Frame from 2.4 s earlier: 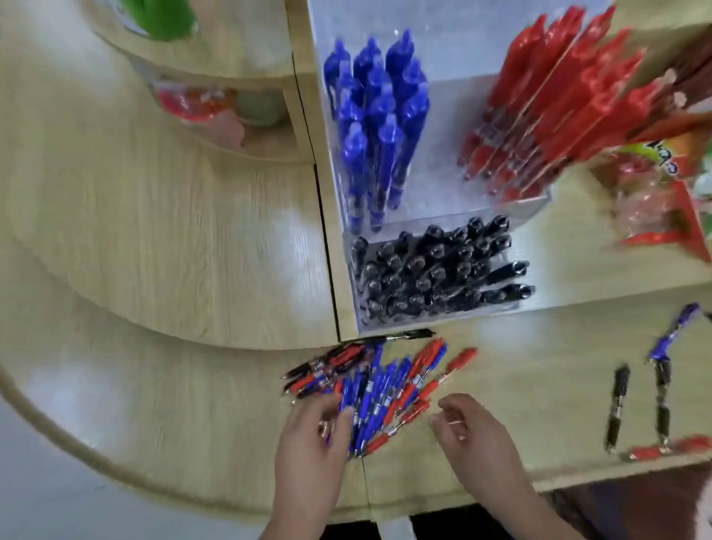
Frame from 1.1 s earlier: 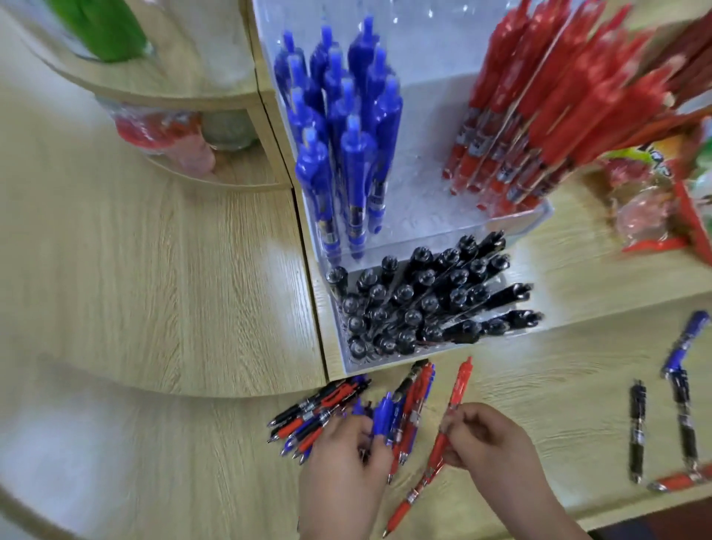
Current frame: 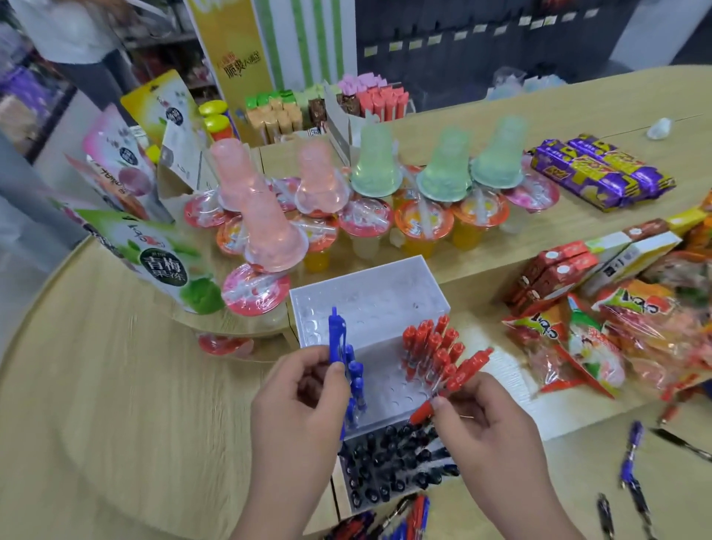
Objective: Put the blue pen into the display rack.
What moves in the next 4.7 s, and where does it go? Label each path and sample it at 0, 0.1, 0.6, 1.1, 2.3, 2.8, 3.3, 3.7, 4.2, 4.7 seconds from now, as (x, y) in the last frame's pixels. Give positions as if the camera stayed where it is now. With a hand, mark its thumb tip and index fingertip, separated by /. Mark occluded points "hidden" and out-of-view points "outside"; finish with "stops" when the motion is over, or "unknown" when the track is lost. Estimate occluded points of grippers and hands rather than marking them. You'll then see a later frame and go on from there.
blue retractable pen: (337, 362) (337, 362) (335, 397) (342, 449) (352, 361) (349, 398) (355, 412) (344, 413) (346, 399) (355, 447)
red retractable pen: (452, 385) (445, 386) (425, 410) (460, 470) (434, 386) (425, 392) (419, 390) (427, 390) (434, 397) (428, 396)
left hand: (339, 369)/(349, 363) (338, 368)/(347, 359) (341, 405)/(348, 396) (344, 456)/(349, 446) (358, 366)/(364, 361) (360, 406)/(361, 391) (365, 423)/(361, 404) (347, 417)/(352, 397) (346, 405)/(333, 348) (363, 443)/(367, 431)
right hand: (432, 403)/(438, 406) (428, 404)/(432, 406) (410, 430)/(416, 428) (443, 492)/(451, 495) (418, 403)/(421, 398) (411, 411)/(414, 405) (407, 402)/(412, 400) (415, 407)/(420, 402) (424, 414)/(427, 410) (412, 419)/(418, 413)

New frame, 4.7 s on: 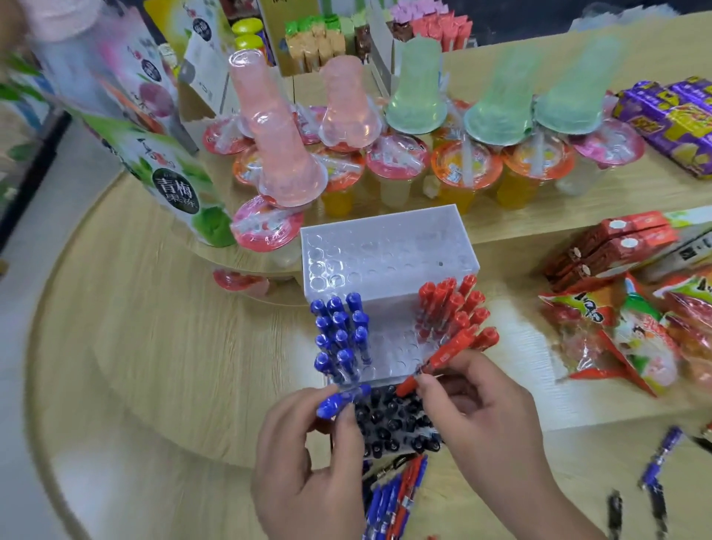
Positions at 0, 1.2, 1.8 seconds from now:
blue retractable pen: (343, 401) (358, 376) (373, 362)
red retractable pen: (437, 361) (419, 354) (418, 349)
left hand: (354, 398)/(358, 385) (370, 368)/(366, 375) (375, 362)/(373, 373)
right hand: (416, 382)/(423, 377) (404, 376)/(402, 359) (400, 370)/(399, 355)

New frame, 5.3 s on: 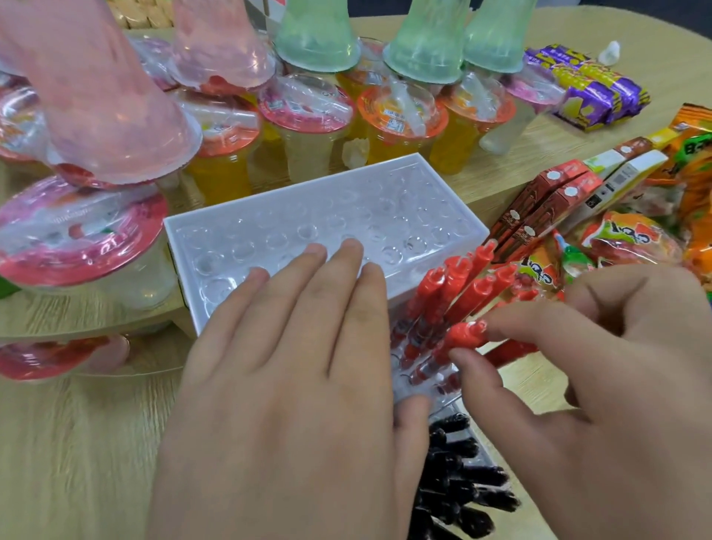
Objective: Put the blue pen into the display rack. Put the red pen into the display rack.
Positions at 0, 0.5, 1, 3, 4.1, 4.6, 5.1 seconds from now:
red retractable pen: hidden hidden hidden (362, 307) (394, 246) (396, 253) (392, 291)
red retractable pen: hidden hidden outside (554, 380) (475, 377) stops

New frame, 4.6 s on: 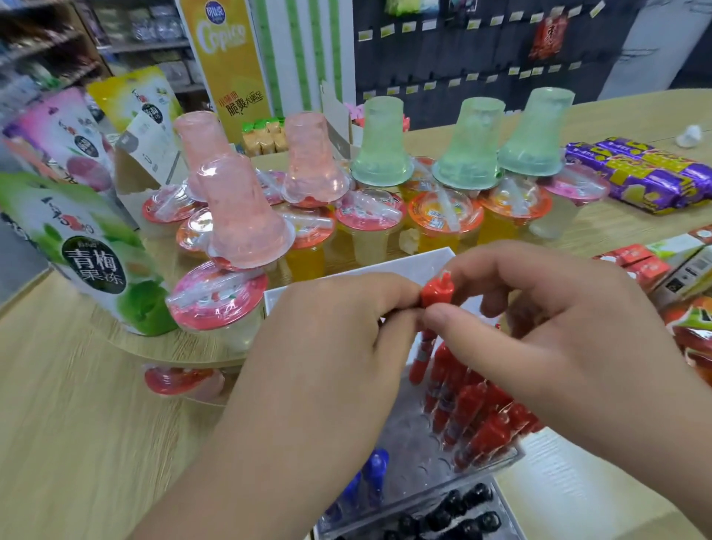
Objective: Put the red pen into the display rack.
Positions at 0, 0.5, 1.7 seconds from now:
red retractable pen: (431, 325) (429, 357) (409, 377)
right hand: (425, 325)/(431, 309) (432, 350)/(434, 337) outside

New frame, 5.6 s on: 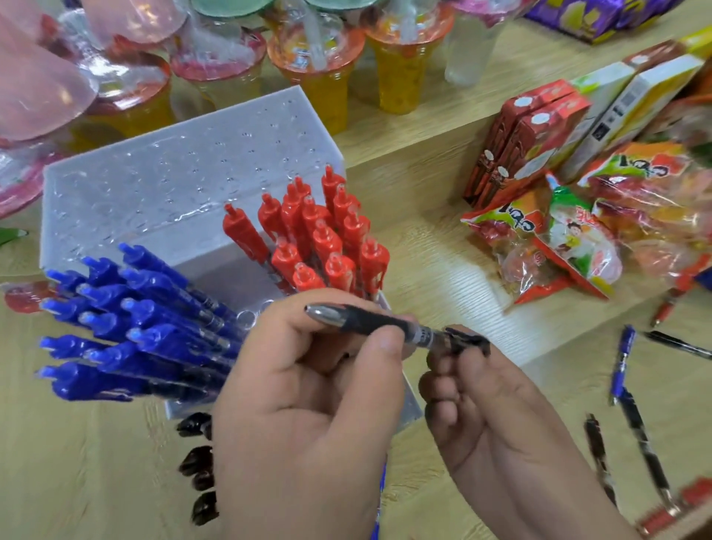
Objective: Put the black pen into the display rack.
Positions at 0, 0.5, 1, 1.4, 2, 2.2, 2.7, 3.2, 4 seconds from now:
black retractable pen: hidden (440, 336) (424, 363) (385, 376) (368, 407) hidden hidden hidden hidden
black retractable pen: (378, 468) (378, 468) (378, 468) (378, 468) (378, 468) (378, 468) (378, 468) (341, 481) outside
blue retractable pen: (379, 499) (379, 499) (379, 499) (379, 499) (379, 499) (379, 499) (379, 499) (381, 501) (438, 468)

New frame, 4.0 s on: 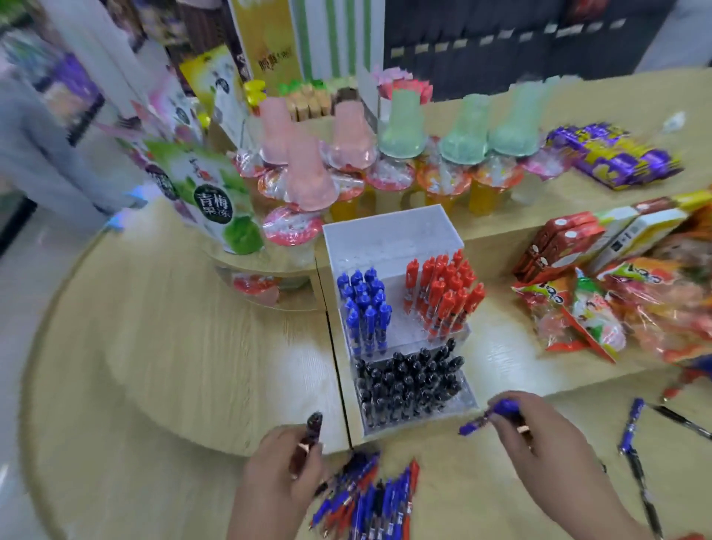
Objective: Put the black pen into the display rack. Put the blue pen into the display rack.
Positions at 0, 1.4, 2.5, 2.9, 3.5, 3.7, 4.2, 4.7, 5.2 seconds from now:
black retractable pen: (308, 438) (359, 245) (482, 279) (505, 362) (475, 368) (467, 369) hidden hidden hidden
blue retractable pen: (489, 418) (389, 278) (386, 285) (386, 285) (386, 285) (386, 285) (386, 285) hidden hidden
red retractable pen: (409, 498) (409, 498) (409, 498) (409, 498) (409, 498) (409, 498) (409, 498) (409, 498) (397, 488)
left hand: (323, 449)/(319, 440) (368, 275)/(380, 271) (449, 303)/(445, 285) (429, 416)/(441, 374) (409, 426)/(439, 368) (390, 422)/(439, 363) (391, 433)/(401, 400) (347, 509)/(342, 490) (353, 489)/(352, 488)
right hand: (488, 424)/(487, 418) (393, 264)/(389, 257) (476, 275)/(471, 265) (497, 366)/(491, 360) (467, 373)/(460, 364) (461, 371)/(464, 374) (466, 444)/(465, 430) (401, 496)/(409, 495) (394, 482)/(398, 494)

